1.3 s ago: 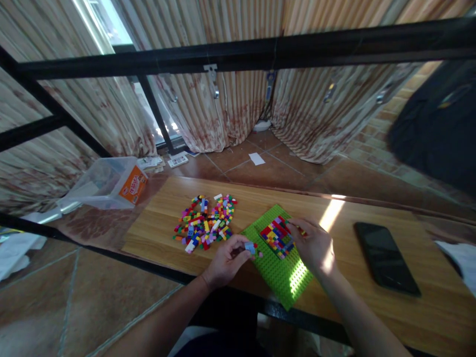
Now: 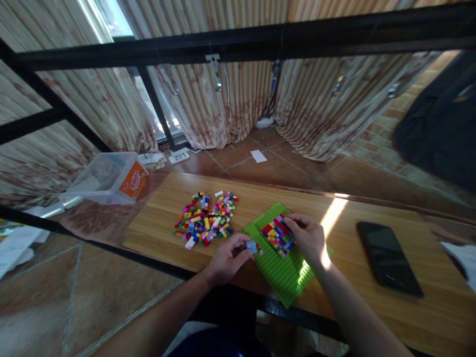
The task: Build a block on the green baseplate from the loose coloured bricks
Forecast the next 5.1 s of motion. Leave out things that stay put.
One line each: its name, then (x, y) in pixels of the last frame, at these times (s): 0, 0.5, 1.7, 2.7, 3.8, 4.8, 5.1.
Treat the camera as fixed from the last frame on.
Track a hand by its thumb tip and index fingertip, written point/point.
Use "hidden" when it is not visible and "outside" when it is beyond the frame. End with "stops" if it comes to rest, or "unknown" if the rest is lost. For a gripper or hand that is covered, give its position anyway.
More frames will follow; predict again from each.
small red brick: (257, 245) (257, 246) (264, 237) (284, 221) hidden (287, 221) (285, 220)
right hand: (285, 218)/(286, 218) (285, 219)/(284, 220) (269, 238)/(263, 239) (285, 220)/(282, 225) (288, 219)/(286, 226) (290, 221)/(289, 229) (288, 220)/(287, 224)

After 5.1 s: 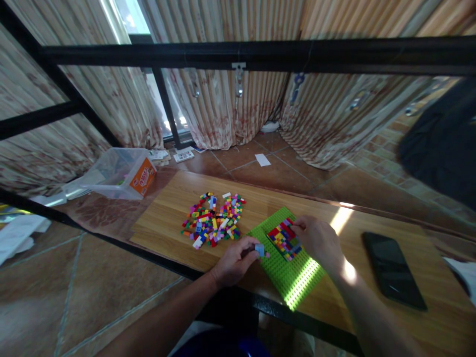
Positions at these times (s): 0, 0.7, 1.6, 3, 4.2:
small pink brick: (268, 255) (267, 255) (287, 249) (288, 222) (290, 225)
right hand: (295, 226)/(293, 229) (315, 227)/(310, 226) (289, 250)/(286, 245) (293, 226)/(283, 226) (292, 224)/(292, 220)

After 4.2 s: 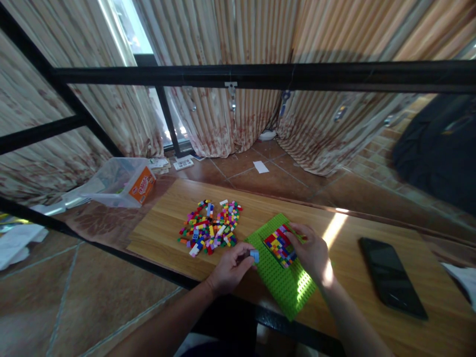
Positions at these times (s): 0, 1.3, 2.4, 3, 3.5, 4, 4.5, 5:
light blue brick: (255, 256) (255, 255) (308, 244) (298, 243) stops
right hand: (288, 231)/(288, 227) (255, 259)/(253, 253) (311, 247)/(305, 243) (304, 245)/(295, 234) (296, 244)/(299, 232) (297, 243)/(299, 227) (295, 244)/(295, 228) (300, 234)/(299, 232)

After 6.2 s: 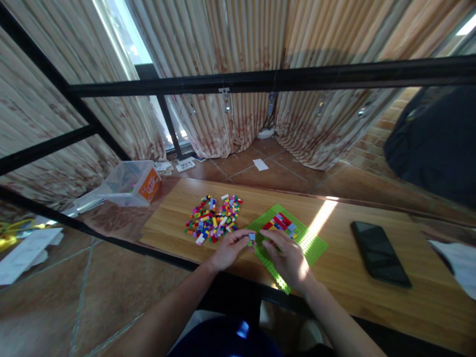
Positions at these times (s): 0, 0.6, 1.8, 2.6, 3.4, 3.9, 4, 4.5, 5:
light blue brick: (252, 237) (260, 242) hidden (301, 221) hidden hidden hidden hidden hidden
left hand: (253, 239)/(257, 236) (256, 244)/(257, 242) (257, 250)/(259, 250) (257, 249)/(259, 249) (254, 228)/(260, 221) (273, 216)/(276, 219) (273, 217)/(277, 220) (271, 218)/(275, 222) (270, 243)/(274, 238)
right hand: (267, 242)/(259, 233) (260, 246)/(255, 241) (287, 225)/(283, 222) (302, 223)/(303, 220) (272, 221)/(275, 218) (275, 222)/(278, 215) (276, 223)/(282, 214) (275, 227)/(282, 214) (274, 230)/(281, 213)

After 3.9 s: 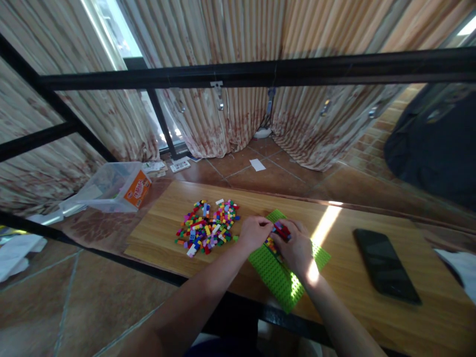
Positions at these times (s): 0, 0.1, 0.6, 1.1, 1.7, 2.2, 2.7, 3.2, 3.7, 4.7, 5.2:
red brick: hidden hidden hidden hidden hidden hidden (247, 238) (264, 265) (263, 265) (270, 254) (269, 254)
bunch of blue and purple bricks: hidden hidden hidden hidden hidden hidden (241, 241) hidden hidden (268, 259) (266, 262)
left hand: (271, 224)/(275, 227) (272, 225)/(276, 228) (270, 226)/(274, 231) (269, 255)/(273, 248) (206, 214)/(212, 205) (213, 219)/(220, 210) (241, 241)/(245, 232) (263, 258)/(268, 262) (265, 264)/(263, 261) (268, 252)/(266, 256) (271, 254)/(267, 258)
right hand: (273, 231)/(277, 223) (275, 232)/(282, 222) (274, 237)/(281, 221) (273, 239)/(280, 220) (298, 230)/(297, 224) (298, 232)/(294, 227) (267, 255)/(264, 237) (261, 271)/(259, 256) (261, 269)/(256, 260) (276, 254)/(270, 249) (272, 261)/(266, 250)

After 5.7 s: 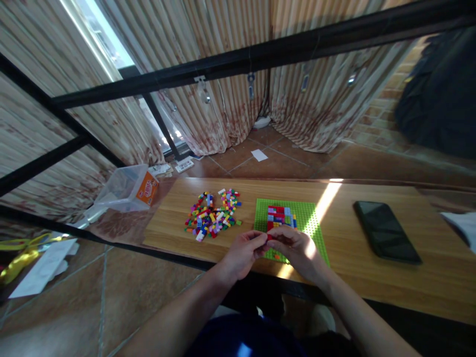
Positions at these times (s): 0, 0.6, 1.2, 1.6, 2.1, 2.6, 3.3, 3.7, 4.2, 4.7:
red brick: (270, 238) (292, 222) (296, 218) (299, 209) (293, 211) stops
bunch of blue and purple bricks: (260, 239) (255, 243) hidden hidden hidden hidden hidden (262, 238) (263, 241) (233, 240)
small orange brick: (277, 257) (277, 257) hidden hidden hidden hidden hidden hidden (269, 233) (255, 243)
left hand: (271, 236)/(268, 240) (259, 231)/(264, 240) (281, 254)/(279, 254) (280, 254)/(278, 255) (281, 255)/(277, 260) (280, 257)/(277, 261) (280, 257)/(277, 261) (269, 235)/(270, 244) (267, 223)/(269, 236) (226, 225)/(240, 229)
right hand: (267, 243)/(265, 240) (294, 224)/(290, 216) (297, 220)/(296, 218) (298, 213)/(298, 211) (294, 214)/(297, 212) (292, 205)/(292, 207) (293, 207)/(288, 210) (301, 215)/(296, 213) (273, 237)/(270, 235) (256, 245)/(254, 244)

